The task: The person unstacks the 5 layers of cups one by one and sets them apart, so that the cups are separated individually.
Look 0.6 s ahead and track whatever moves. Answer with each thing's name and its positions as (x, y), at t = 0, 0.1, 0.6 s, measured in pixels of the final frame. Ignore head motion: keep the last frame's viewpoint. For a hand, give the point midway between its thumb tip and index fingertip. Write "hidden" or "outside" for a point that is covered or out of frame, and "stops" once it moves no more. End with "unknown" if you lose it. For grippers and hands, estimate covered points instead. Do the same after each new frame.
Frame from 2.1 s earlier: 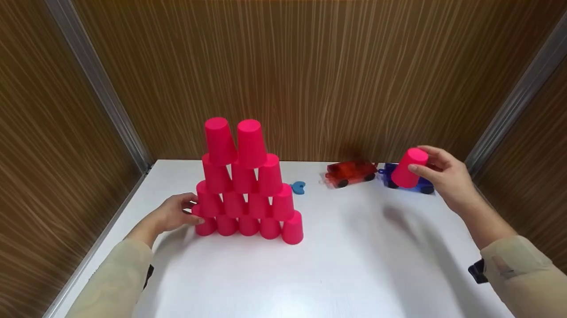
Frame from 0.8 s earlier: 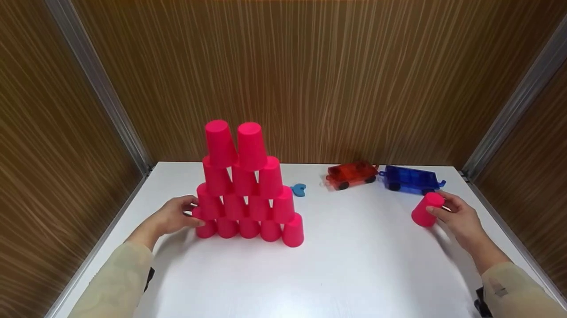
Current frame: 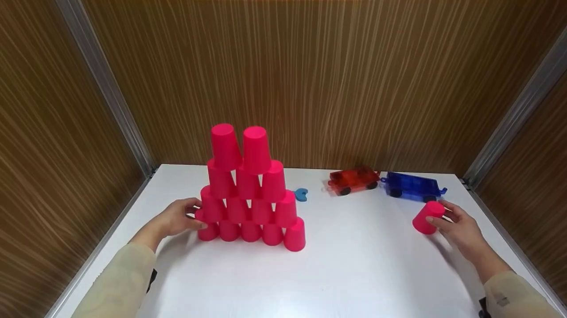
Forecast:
right hand: (439, 206) (440, 202) (438, 163)

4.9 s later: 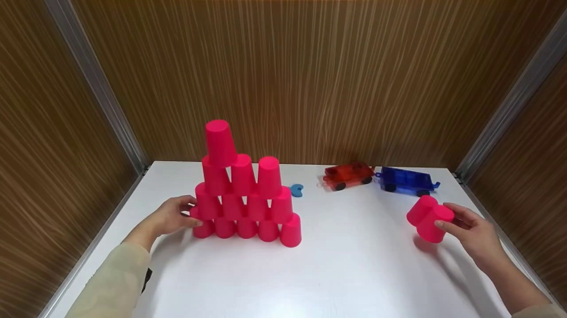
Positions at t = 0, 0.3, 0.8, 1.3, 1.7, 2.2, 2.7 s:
right hand: (444, 209) (445, 213) (446, 215) (443, 215) (443, 215) (449, 194) (375, 145)

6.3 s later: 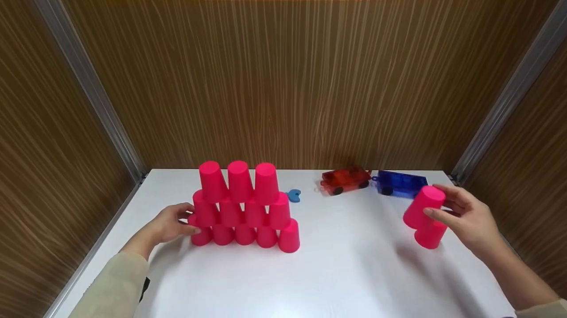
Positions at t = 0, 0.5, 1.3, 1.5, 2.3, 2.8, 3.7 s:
pink plastic cup: (423, 208) (443, 237) (448, 250) stops
right hand: (436, 196) (449, 225) (457, 237) (458, 238) (459, 240) (458, 240) (398, 175)

